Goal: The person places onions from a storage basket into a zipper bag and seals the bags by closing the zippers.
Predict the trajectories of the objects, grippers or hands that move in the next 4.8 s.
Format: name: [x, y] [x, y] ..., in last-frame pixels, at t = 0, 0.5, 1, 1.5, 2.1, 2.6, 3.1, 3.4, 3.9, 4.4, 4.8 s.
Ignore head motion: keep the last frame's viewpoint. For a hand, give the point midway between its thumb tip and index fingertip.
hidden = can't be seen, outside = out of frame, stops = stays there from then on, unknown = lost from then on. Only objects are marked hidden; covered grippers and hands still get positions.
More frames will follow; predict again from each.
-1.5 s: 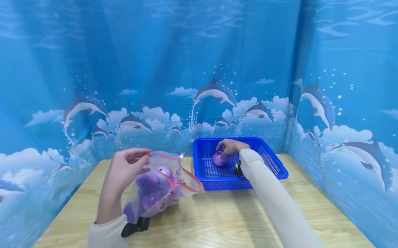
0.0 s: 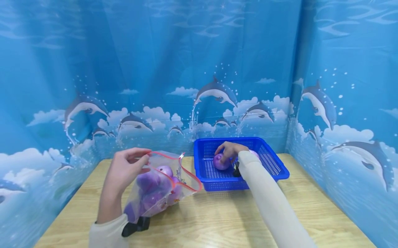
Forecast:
purple onion: [221, 162] [220, 156] [210, 152] [199, 150] [184, 154] [177, 164] [171, 165] [171, 166] [165, 185] stops
right hand: [217, 160] [216, 154] [207, 150] [196, 150] [180, 157] [173, 168] [167, 171] [167, 171] [181, 153] [208, 145] [224, 147]

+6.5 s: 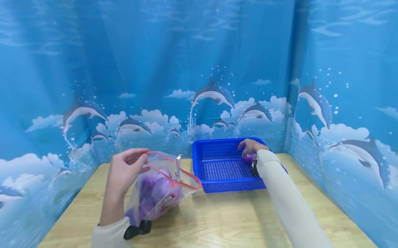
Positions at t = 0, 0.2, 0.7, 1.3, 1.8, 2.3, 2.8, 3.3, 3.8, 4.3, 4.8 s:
purple and white onion: [249, 158] [250, 158] [247, 158] [245, 160] [238, 155] [230, 154] [215, 152] [194, 157] [174, 164] [173, 174] [180, 185]
right hand: [240, 154] [241, 154] [242, 158] [241, 159] [234, 154] [226, 152] [212, 152] [192, 158] [172, 168] [171, 166] [177, 160]

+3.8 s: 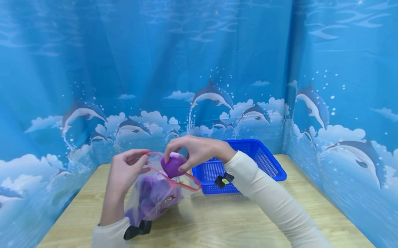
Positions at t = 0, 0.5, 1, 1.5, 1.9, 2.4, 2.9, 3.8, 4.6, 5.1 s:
clear zipper bag with red seal: [157, 189] [158, 188] [160, 188] [166, 190] [170, 188] [164, 177] [158, 181] [160, 182] stops
purple and white onion: [174, 165] [172, 174] [180, 186] [182, 190] [178, 179] [167, 168] [164, 163] [165, 170] stops
left hand: [148, 152] [147, 152] [147, 151] [147, 151] [141, 147] [141, 161] [117, 158] [180, 148] [179, 151] [161, 155]
right hand: [172, 169] [170, 166] [176, 161] [179, 162] [187, 147] [191, 143] [193, 149] [184, 154] [187, 153] [191, 153]

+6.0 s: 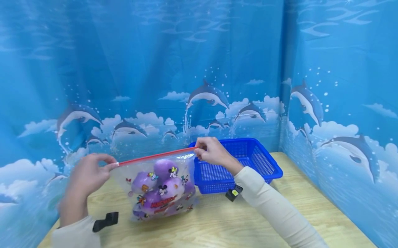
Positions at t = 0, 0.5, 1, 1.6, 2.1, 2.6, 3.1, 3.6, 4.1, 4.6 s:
clear zipper bag with red seal: [159, 185] [159, 185] [158, 187] [149, 189] [145, 196] [146, 195] [147, 196] [147, 195] stops
left hand: [117, 166] [117, 169] [137, 190] [128, 185] [123, 187] [126, 183] [130, 182] [132, 181] [126, 180] [126, 181]
right hand: [195, 152] [192, 153] [182, 181] [164, 174] [166, 175] [163, 173] [158, 183] stops

